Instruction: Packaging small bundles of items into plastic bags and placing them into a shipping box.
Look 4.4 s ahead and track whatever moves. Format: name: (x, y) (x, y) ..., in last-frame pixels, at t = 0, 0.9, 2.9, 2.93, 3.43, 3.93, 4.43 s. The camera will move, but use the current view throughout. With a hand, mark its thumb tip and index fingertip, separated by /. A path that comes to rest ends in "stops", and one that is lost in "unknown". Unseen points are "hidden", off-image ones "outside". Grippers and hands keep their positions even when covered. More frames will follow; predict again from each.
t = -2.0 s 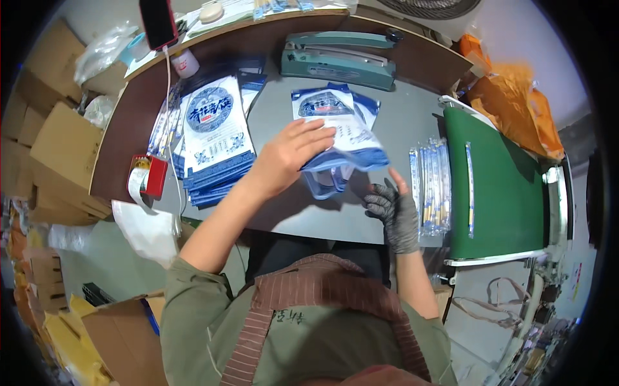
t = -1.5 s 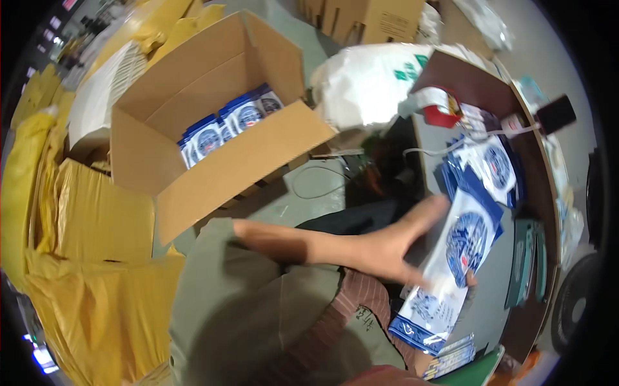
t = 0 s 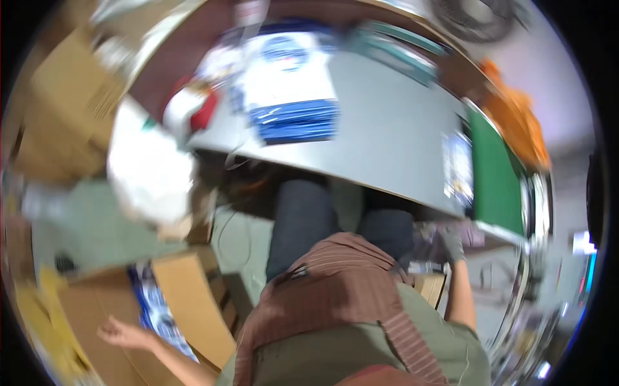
bundle of wrapped chopsticks: (458, 169) (429, 152) (410, 172) (410, 172) (416, 180) (430, 195) (427, 199)
blue-and-white plastic bag: (287, 72) (287, 72) (287, 72) (287, 72) (288, 64) (298, 78) (358, 123)
left hand: (109, 317)/(99, 323) (413, 154)/(413, 120) (277, 121)/(288, 104) (277, 121)/(289, 103) (282, 127)/(286, 106) (299, 132)/(299, 120) (377, 168)/(380, 164)
right hand: (437, 232)/(440, 231) (417, 193)/(429, 171) (399, 142)/(390, 146) (401, 142)/(390, 146) (412, 150)/(402, 153) (430, 164)/(418, 166) (422, 168)/(411, 160)

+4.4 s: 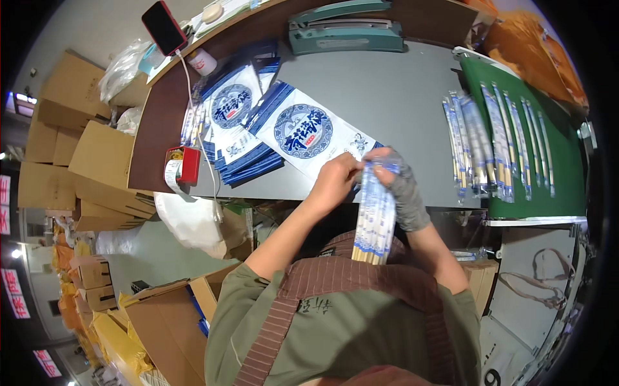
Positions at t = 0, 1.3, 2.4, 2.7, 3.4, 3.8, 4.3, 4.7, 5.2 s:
bundle of wrapped chopsticks: (376, 210) (352, 206) hidden hidden hidden hidden hidden hidden hidden
blue-and-white plastic bag: (311, 135) (329, 138) (324, 60) (323, 106) (299, 91) stops
bundle of wrapped chopsticks: (488, 143) (488, 143) (488, 143) (488, 143) (442, 134) (444, 135) (436, 131) (413, 129) (399, 68)
left hand: (354, 172)/(357, 166) (330, 207)/(322, 180) (319, 87)/(332, 78) (376, 173)/(381, 149) (449, 120)/(428, 104) (444, 114)/(425, 98) (414, 103)/(394, 93) (434, 105)/(420, 104) (446, 131)/(405, 55)
right hand: (379, 168)/(372, 159) (376, 191)/(381, 179) (394, 92)/(404, 85) (427, 146)/(439, 120) (468, 122)/(486, 126) (463, 125)/(480, 129) (471, 121)/(481, 132) (440, 112)/(438, 112) (432, 103)/(446, 52)

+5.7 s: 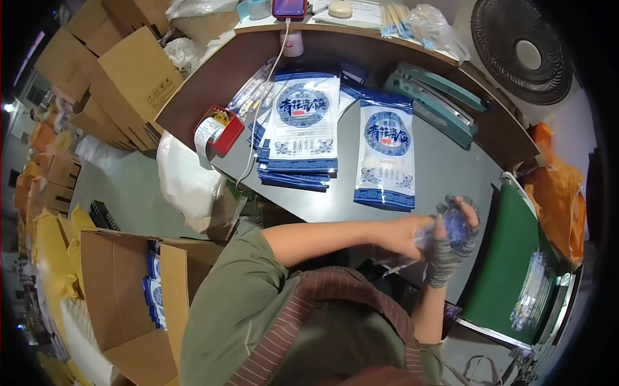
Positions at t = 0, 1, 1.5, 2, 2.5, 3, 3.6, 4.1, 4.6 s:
bundle of wrapped chopsticks: (447, 232) (381, 266) (395, 302) (399, 322) (393, 328) (381, 288) (373, 300) (521, 258) hidden
blue-and-white plastic bag: (305, 121) (306, 115) (305, 122) (304, 119) (366, 172) (389, 173) (396, 226) (476, 207) (488, 137)
left hand: (424, 261)/(437, 237) (293, 152)/(292, 152) (305, 159)/(304, 162) (305, 154)/(307, 153) (384, 226)/(390, 220) (398, 227)/(397, 223) (377, 287)/(383, 283) (505, 168)/(509, 156) (473, 132)/(500, 112)
right hand: (433, 225)/(468, 198) (390, 228)/(387, 225) (414, 249)/(410, 244) (425, 264)/(421, 258) (418, 264)/(415, 257) (391, 233)/(395, 228) (391, 284)/(408, 279) (525, 206)/(519, 186) (523, 132)/(521, 106)

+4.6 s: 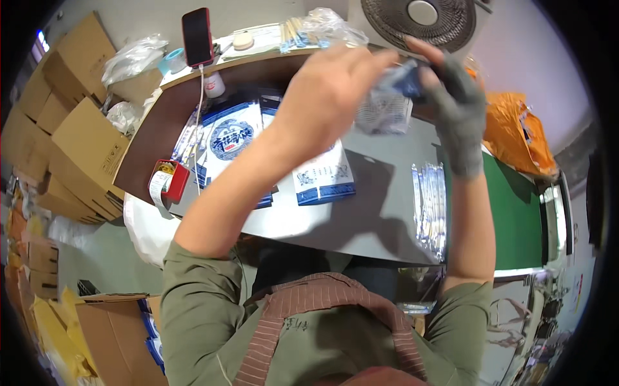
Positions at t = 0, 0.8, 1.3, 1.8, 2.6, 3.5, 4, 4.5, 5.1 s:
blue-and-white plastic bag: (322, 164) (322, 164) (287, 237) (175, 350) hidden hidden hidden hidden hidden
blue-and-white plastic bag: (389, 99) (333, 145) (339, 220) (168, 330) (182, 362) (148, 347) stops
bundle of wrapped chopsticks: (429, 210) (429, 210) (429, 210) (429, 210) (429, 210) (429, 210) (429, 210) (429, 210) (364, 185)
left hand: (368, 100)/(384, 72) (318, 190)/(322, 177) (327, 310)/(319, 298) (159, 352)/(153, 340) (177, 368)/(170, 367) (213, 42)/(199, 33) (211, 32)/(170, 38) (292, 43)/(250, 25) (201, 34)/(174, 41)
right hand: (418, 79)/(406, 58) (383, 186)/(375, 181) (345, 215)/(332, 209) (148, 327)/(151, 309) (241, 232)/(230, 205) (362, 228)/(358, 220) (401, 247)/(403, 237) (419, 274)/(443, 265) (372, 234)/(397, 203)

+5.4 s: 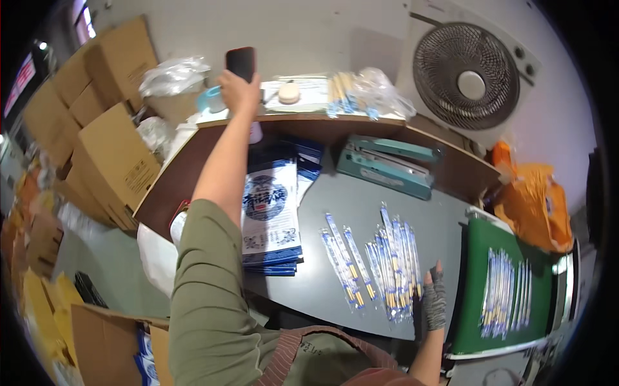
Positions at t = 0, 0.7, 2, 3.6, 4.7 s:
bundle of wrapped chopsticks: (387, 265) (363, 257) (394, 263) (361, 337) (379, 345)
blue-and-white plastic bag: (269, 207) (269, 207) (269, 207) (296, 242) (336, 263)
left hand: (257, 75)/(224, 72) (365, 235)/(352, 229) (373, 306)/(372, 243) (328, 269)/(317, 268) (361, 310)/(364, 307)
right hand: (424, 276)/(438, 263) (364, 246)/(379, 232) (360, 276)/(389, 246) (372, 307)/(364, 302) (403, 325)/(396, 316)

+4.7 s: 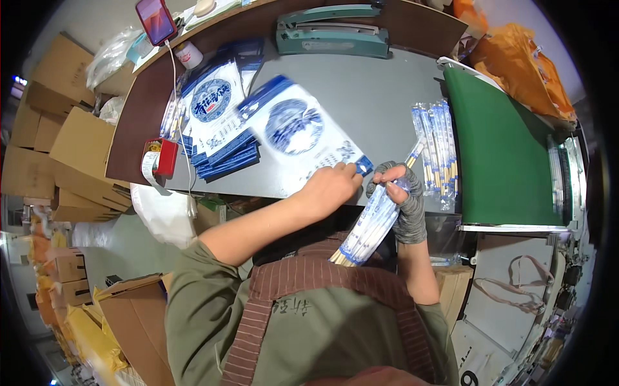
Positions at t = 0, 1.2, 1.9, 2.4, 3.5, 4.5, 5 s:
bundle of wrapped chopsticks: (372, 220) (338, 153) hidden hidden hidden hidden hidden
blue-and-white plastic bag: (304, 137) (333, 92) (272, 37) (306, 104) stops
bundle of wrapped chopsticks: (435, 152) (435, 152) (435, 152) (432, 150) (377, 111) (323, 210) (324, 207)
blue-and-white plastic bag: (217, 109) (217, 109) (217, 109) (217, 109) hidden (193, 112) (196, 108)
left hand: (345, 184)/(348, 180) (303, 111)/(311, 88) outside (315, 161)/(312, 131) (360, 149)/(367, 137) (235, 151)/(227, 136) (229, 152)/(226, 143)
right hand: (389, 186)/(380, 178) (368, 118)/(354, 91) (418, 84)/(423, 68) (446, 144)/(466, 152) (351, 132)/(393, 76) (330, 159)/(332, 161) (332, 155)/(334, 160)

